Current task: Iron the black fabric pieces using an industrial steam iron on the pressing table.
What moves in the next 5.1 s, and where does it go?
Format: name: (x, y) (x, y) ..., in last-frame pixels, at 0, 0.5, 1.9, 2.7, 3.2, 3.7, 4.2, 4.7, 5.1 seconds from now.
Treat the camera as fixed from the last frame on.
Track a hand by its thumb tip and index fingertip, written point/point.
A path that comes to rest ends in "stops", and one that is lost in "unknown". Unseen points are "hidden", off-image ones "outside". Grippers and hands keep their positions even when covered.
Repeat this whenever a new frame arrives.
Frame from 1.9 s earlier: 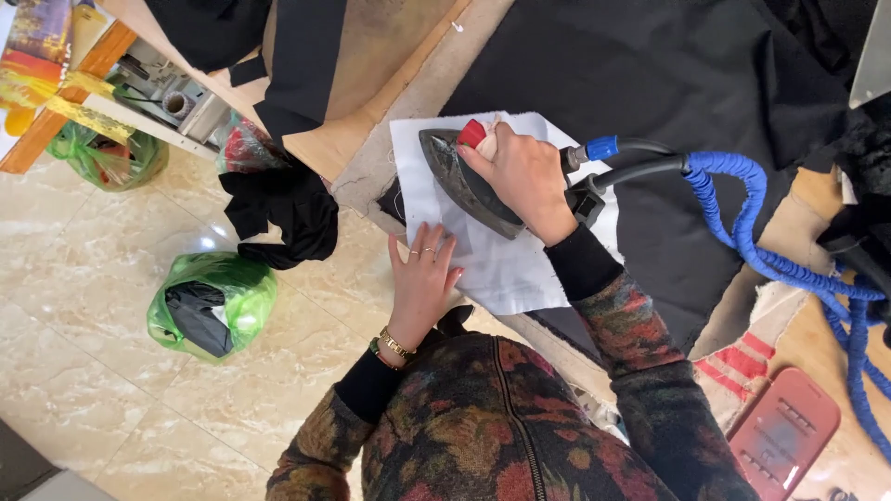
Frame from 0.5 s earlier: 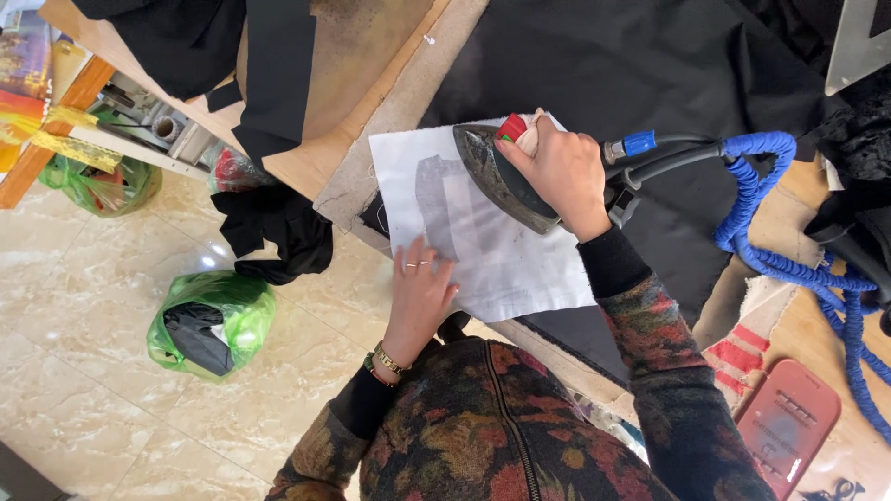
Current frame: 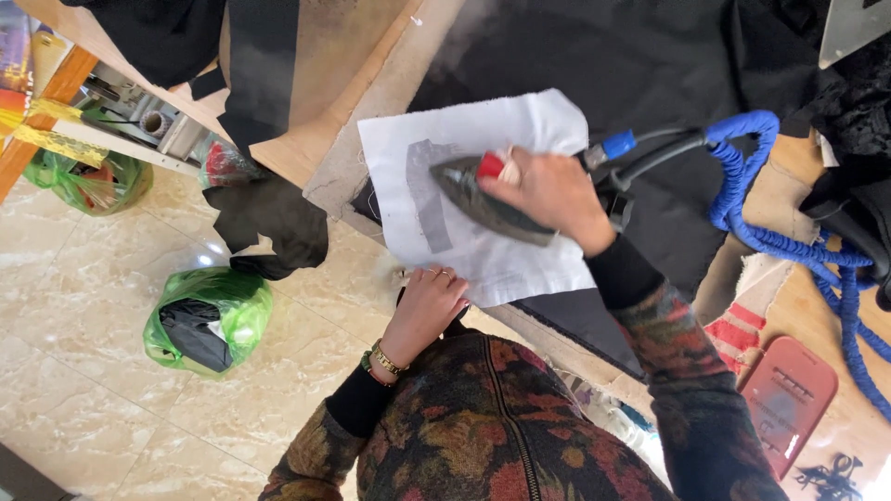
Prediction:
steam iron with red handle and blue hose: (515, 195) (508, 244) (508, 152) (521, 166) (501, 196) (490, 213) (491, 212) (485, 210) (487, 219)
white pressing cloth: (476, 198) (477, 193) (494, 218) (450, 226) stops
left hand: (467, 304)/(461, 290) (477, 302)/(465, 299) (485, 301)/(480, 284) (452, 260)/(447, 248) (389, 338)/(427, 321) (380, 367)/(427, 360) (427, 336)/(464, 338) (421, 355)/(457, 364) (401, 282)/(406, 265)
right hand: (481, 187)/(515, 173) (470, 252)/(502, 222) (476, 123)/(513, 105) (497, 144)/(539, 129) (481, 186)/(524, 169) (472, 205)/(509, 196) (473, 204)/(511, 196) (466, 205)/(506, 197) (454, 223)/(492, 206)

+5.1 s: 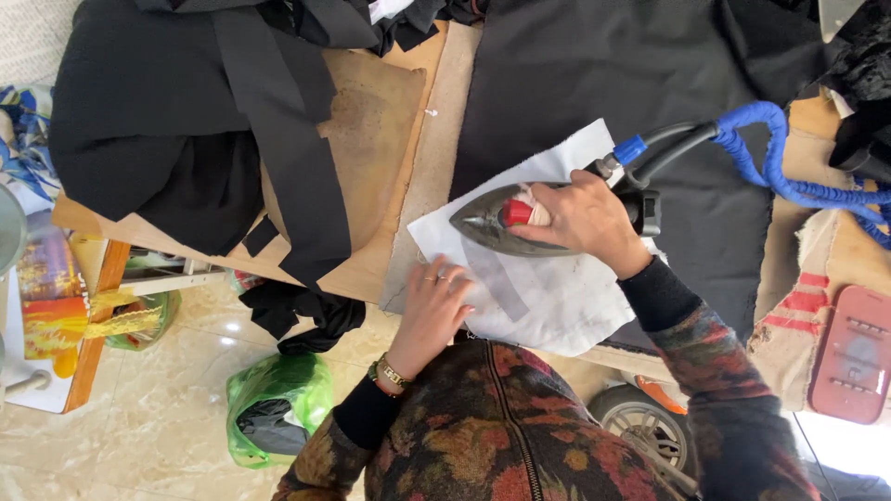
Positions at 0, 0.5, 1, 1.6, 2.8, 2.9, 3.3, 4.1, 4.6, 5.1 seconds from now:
steam iron with red handle and blue hose: (543, 220) (524, 199) (521, 181) (559, 247) (578, 179) (577, 179) (578, 179) (567, 216) (564, 253) (564, 252)
white pressing cloth: (540, 257) (540, 257) (540, 257) (540, 257) (540, 257) (540, 257) (540, 257) (535, 243) (546, 228) (543, 228)
left hand: (472, 306)/(470, 288) (462, 303)/(458, 281) (460, 295)/(458, 273) (462, 291)/(451, 271) (464, 291)/(453, 269) (465, 291)/(454, 269) (448, 270)/(440, 243) (408, 240)/(393, 224) (416, 240)/(410, 243) (416, 247)/(407, 228)
right hand: (512, 234)/(543, 206) (495, 193)/(534, 177) (493, 155)/(534, 151) (536, 233)/(577, 230) (559, 155)/(597, 147) (559, 155)/(597, 146) (561, 156)/(598, 145) (536, 226)/(561, 191) (526, 271)/(563, 249) (526, 270)/(564, 248)

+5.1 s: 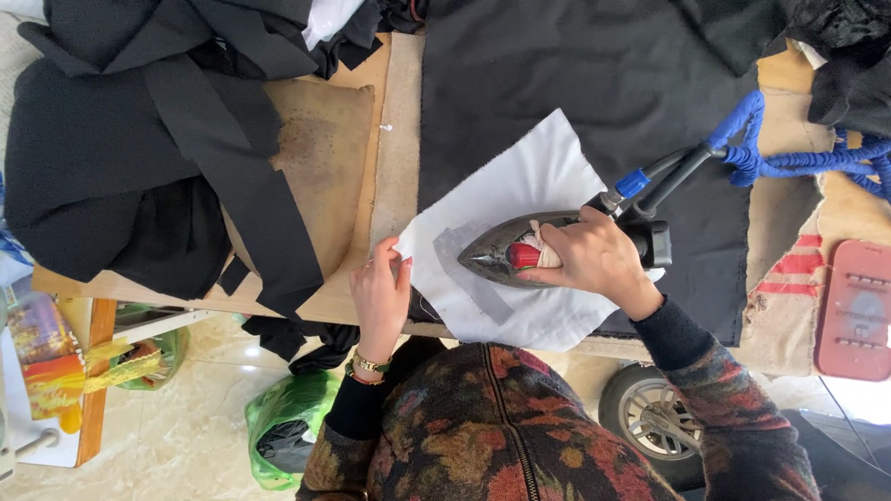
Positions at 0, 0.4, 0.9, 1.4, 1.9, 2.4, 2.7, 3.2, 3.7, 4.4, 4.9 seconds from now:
steam iron with red handle and blue hose: (554, 250) (542, 243) (530, 224) (511, 283) (507, 296) (553, 251) (560, 225) (562, 219) (570, 212) (578, 205) (599, 206)
left hand: (409, 261)/(397, 244) (396, 264)/(393, 245) (393, 261)/(389, 242) (393, 264)/(389, 245) (402, 254)/(394, 238) (422, 268)/(415, 248) (421, 266)/(413, 246) (420, 265)/(411, 245) (415, 262)/(405, 244) (411, 260)/(398, 237) (409, 254)/(389, 230)
right hand: (518, 273)/(553, 246) (511, 245)/(544, 225) (501, 226)/(531, 198) (474, 304)/(494, 264) (459, 313)/(489, 281) (521, 247)/(564, 234) (531, 212)/(571, 204) (542, 202)/(581, 193) (546, 193)/(588, 181) (550, 182)/(592, 174) (552, 214)/(586, 171)

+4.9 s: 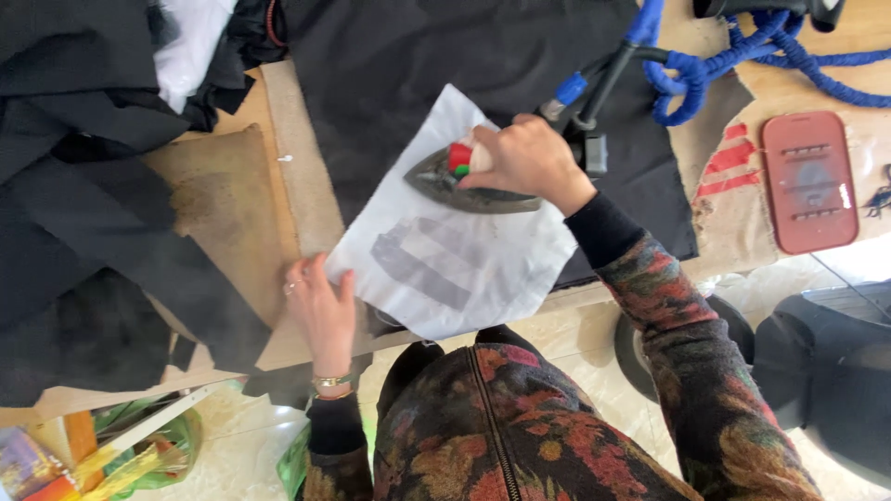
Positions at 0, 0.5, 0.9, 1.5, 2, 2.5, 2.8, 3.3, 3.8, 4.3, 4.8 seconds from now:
steam iron with red handle and blue hose: (494, 170) (645, 232) (825, 187) (828, 185) (844, 171) stops
white pressing cloth: (452, 230) (430, 229) (418, 227) (456, 233) (482, 196) (88, 166) (137, 161) stops
large black fabric panel: (473, 104) (473, 104) (473, 104) (473, 104) (473, 104) (473, 104) (473, 104) (488, 121) (506, 135) (518, 161) (515, 154)
left hand: (351, 273)/(323, 258) (332, 275)/(305, 264) (305, 277)/(296, 274) (386, 284)/(376, 278) (327, 234)/(332, 195) (43, 228)/(9, 212) (253, 242)/(198, 235) (383, 300)/(369, 305) (377, 313)/(362, 310) (388, 355)/(375, 355) (386, 362)/(380, 359)
right hand: (465, 190)/(482, 139) (616, 238)/(610, 215) (847, 168)/(808, 155) (823, 204)/(852, 149) (657, 209)/(661, 176) (670, 209)/(699, 184) (672, 211)/(699, 196) (676, 215)/(690, 224) (705, 229)/(712, 239) (692, 297)/(693, 299) (689, 304)/(691, 306)

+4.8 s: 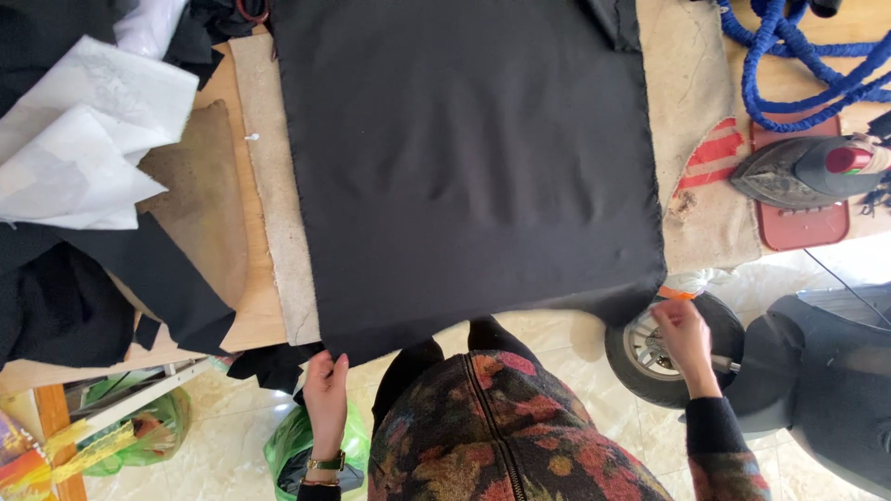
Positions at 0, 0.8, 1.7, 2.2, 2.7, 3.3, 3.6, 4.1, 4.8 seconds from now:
white pressing cloth: (86, 139) (86, 139) (86, 139) (86, 139) (94, 146) (334, 218) (349, 220) (347, 218) (418, 276)
large black fabric panel: (471, 153) (470, 134) stops
left hand: (342, 359)/(338, 355) (396, 311)/(383, 292) (404, 305)/(389, 289) (225, 258)/(190, 246) (146, 211)/(157, 215) (409, 231)/(396, 208) (294, 151)/(265, 126) (243, 148)/(234, 146) (491, 343)/(511, 303)
right hand: (657, 310)/(660, 312) (637, 209)/(659, 175) (625, 201)/(638, 186) (627, 201)/(640, 183) (621, 208)/(633, 188) (442, 224)/(438, 209) (431, 235)/(435, 209) (448, 240)/(448, 216) (540, 353)/(519, 350)

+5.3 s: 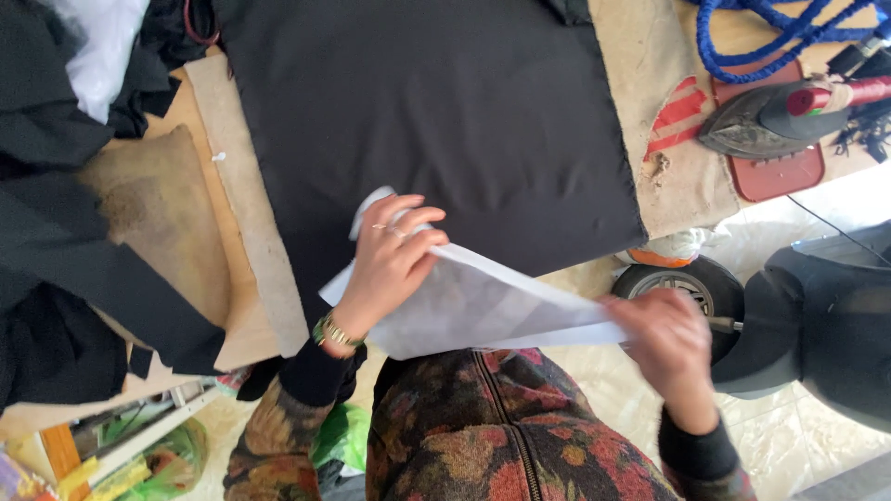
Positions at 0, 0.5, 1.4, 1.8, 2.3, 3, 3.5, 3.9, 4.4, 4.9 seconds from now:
steam iron with red handle and blue hose: (782, 118) (782, 118) (782, 118) (782, 118) (755, 137) (554, 213) (544, 208) (537, 202) stops
white pressing cloth: (459, 299) (662, 339) (531, 208) (523, 187) (508, 192) stops
left hand: (433, 247)/(440, 251) (510, 383)/(513, 385) (428, 184)/(422, 183) (484, 258)/(471, 209) (486, 269)/(474, 223) (474, 265)/(462, 242) (472, 264)/(462, 251) (486, 277)/(483, 263) (488, 277)/(485, 267) (496, 284)/(480, 285)
right hand: (620, 316)/(606, 309) (863, 362)/(835, 356) (573, 104)/(583, 100) (710, 154)/(774, 73) (781, 128)/(792, 105) (527, 242)/(538, 192) (515, 218)/(552, 193) (505, 207)/(543, 183) stops

